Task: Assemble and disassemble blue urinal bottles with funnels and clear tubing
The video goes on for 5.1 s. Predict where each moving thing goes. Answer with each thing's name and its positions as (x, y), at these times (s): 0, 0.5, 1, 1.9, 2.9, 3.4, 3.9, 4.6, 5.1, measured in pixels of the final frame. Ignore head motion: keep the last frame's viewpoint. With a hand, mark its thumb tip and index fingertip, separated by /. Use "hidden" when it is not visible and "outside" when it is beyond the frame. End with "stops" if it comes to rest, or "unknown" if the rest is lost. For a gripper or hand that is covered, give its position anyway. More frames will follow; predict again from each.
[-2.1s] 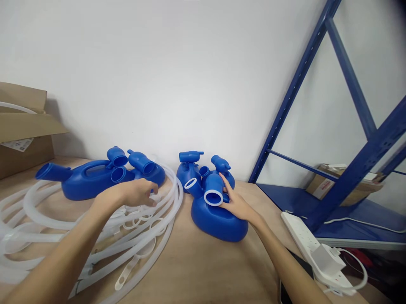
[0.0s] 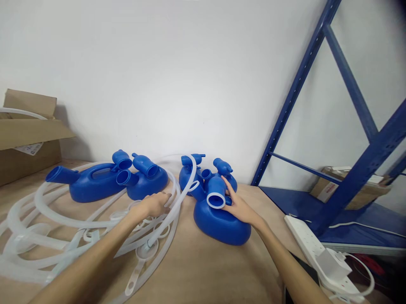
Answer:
blue urinal bottle: (222, 225) (221, 224) (222, 224) (230, 227) (231, 227) (231, 227) (224, 232) (226, 240) (225, 238)
blue funnel with white rim: (216, 191) (216, 190) (216, 190) (231, 196) (231, 196) (231, 196) (222, 200) (222, 206) (223, 205)
clear tube with end cap: (181, 196) (165, 179) (126, 143) (138, 154) (136, 173) (147, 186) (142, 208) (145, 226) (137, 215)
left hand: (168, 208)/(171, 199) (168, 184)/(167, 181) (95, 152)/(104, 154) (112, 163)/(121, 172) (116, 179)/(127, 177) (133, 184)/(149, 162) (204, 205)/(199, 182) (201, 204)/(203, 188) (207, 214)/(205, 189)
right hand: (215, 202)/(222, 175) (216, 202)/(222, 175) (216, 203)/(222, 176) (229, 206)/(227, 179) (229, 208)/(226, 178) (229, 208)/(226, 179) (222, 216)/(217, 181) (222, 222)/(217, 184) (222, 221)/(218, 183)

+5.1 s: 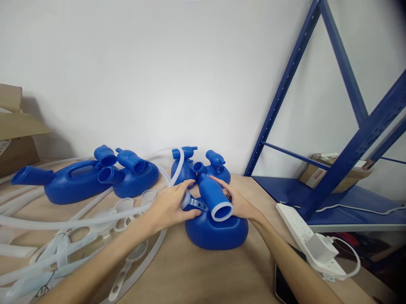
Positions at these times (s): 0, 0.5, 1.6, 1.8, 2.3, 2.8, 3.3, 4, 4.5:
clear tube with end cap: (121, 215) (122, 217) (120, 201) (121, 207) (123, 215) (124, 215) (123, 224) (123, 226) (125, 227)
left hand: (197, 208)/(195, 182) (192, 203)/(190, 181) (198, 210)/(196, 195) (201, 213)/(196, 205) stops

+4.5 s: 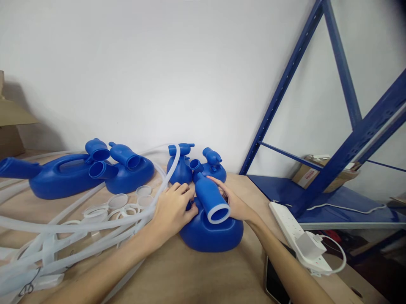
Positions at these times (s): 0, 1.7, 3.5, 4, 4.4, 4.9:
blue urinal bottle: (212, 234) (215, 227) (209, 225) stops
blue funnel with white rim: (211, 199) (219, 194) hidden (242, 197) (235, 192) (229, 186)
clear tube with end cap: (117, 223) (107, 207) (150, 157) (153, 157) (158, 164) (114, 150)
left hand: (192, 201)/(192, 202) (113, 164)/(123, 154) (164, 159)/(154, 154) (163, 157)/(154, 155) (158, 160)/(151, 159) (175, 186)/(171, 176)
right hand: (210, 215)/(206, 176) (216, 208)/(215, 172) unknown

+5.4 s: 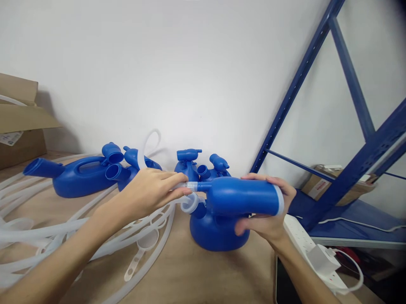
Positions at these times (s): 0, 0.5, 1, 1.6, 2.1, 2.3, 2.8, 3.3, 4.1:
blue funnel with white rim: (242, 197) (249, 200) (239, 199) (237, 201) (229, 196) (248, 180) (248, 180) (245, 182) (242, 186)
clear tube with end cap: (141, 156) (147, 159) (153, 163) (160, 167) (148, 162) (171, 133) (168, 146) (167, 152) (162, 149)
left hand: (191, 189)/(183, 182) (192, 198)/(184, 197) (183, 192)/(172, 215) (181, 184)/(168, 216) (175, 182)/(173, 203) (180, 172)/(184, 167) (192, 176)/(202, 187) (192, 177)/(199, 183) (198, 182)/(182, 214)
right hand: (233, 225)/(267, 184) (251, 220)/(271, 191) (250, 200)/(258, 189) (246, 204)/(255, 194) (236, 184)/(239, 178) (263, 181)/(266, 166) (258, 189)/(270, 172) (254, 190)/(265, 171) (240, 219)/(265, 185)

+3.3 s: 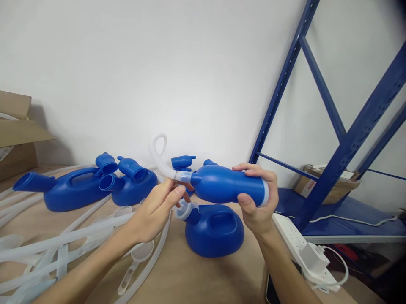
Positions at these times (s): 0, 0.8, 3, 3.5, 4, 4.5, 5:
blue funnel with white rim: (228, 185) (226, 189) (244, 170) (221, 173) (219, 175) (203, 187) (202, 183)
clear tube with end cap: (158, 161) (153, 159) (182, 148) (174, 162) (184, 157) (184, 155) (191, 146)
translucent round lid: hidden hidden hidden (129, 206) (122, 208) (166, 185) (183, 214)
left hand: (182, 183)/(189, 188) (187, 188)/(173, 219) (125, 216)/(133, 207) (128, 212)/(129, 209) (125, 201)/(128, 203) (159, 180)/(162, 163) (188, 213)/(194, 206)
right hand: (236, 192)/(245, 174) (226, 220)/(243, 186) (234, 180)/(268, 152) (218, 182)/(238, 153) (211, 189)/(234, 155) (207, 192)/(204, 174) (212, 193)/(202, 178)

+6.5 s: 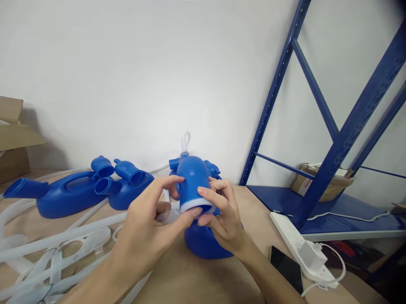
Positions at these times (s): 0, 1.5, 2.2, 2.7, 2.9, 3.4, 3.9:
blue funnel with white rim: (193, 183) (172, 194) (171, 202) (187, 195) (184, 201) (181, 207) (183, 212)
clear tube with end cap: (184, 142) (189, 151) (190, 154) (185, 149) (181, 149) (173, 150) (176, 148)
translucent round lid: (170, 215) (148, 213) (157, 225) (186, 216) (183, 224) (184, 233) (183, 240)
left hand: (191, 206)/(185, 182) (136, 161)/(142, 177) (145, 177)/(173, 197) (182, 242)/(187, 165) (174, 247)/(193, 180) (186, 247)/(194, 192) (190, 248)/(199, 196)
right hand: (201, 218)/(196, 185) (186, 222)/(174, 190) (174, 240)/(168, 206) (202, 240)/(191, 180) (188, 242)/(183, 189) (190, 251)/(182, 194) (191, 257)/(188, 176)

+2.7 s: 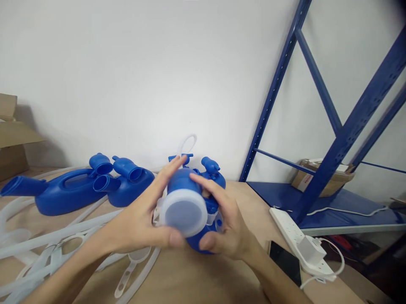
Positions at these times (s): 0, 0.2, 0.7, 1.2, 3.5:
blue funnel with white rim: (185, 193) (182, 199) (178, 205) (181, 209) (197, 199)
clear tube with end cap: (182, 145) (178, 145) (170, 146) (173, 144) (181, 146)
translucent round lid: (183, 214) (180, 222) (181, 232) (181, 238) (204, 224)
left hand: (179, 241)/(185, 162) (170, 246)/(191, 177) (183, 246)/(192, 190) (188, 246)/(197, 194) (189, 265)/(191, 178)
right hand: (200, 239)/(189, 177) (186, 241)/(181, 186) (187, 250)/(179, 191) (189, 255)/(186, 172) (196, 265)/(196, 166)

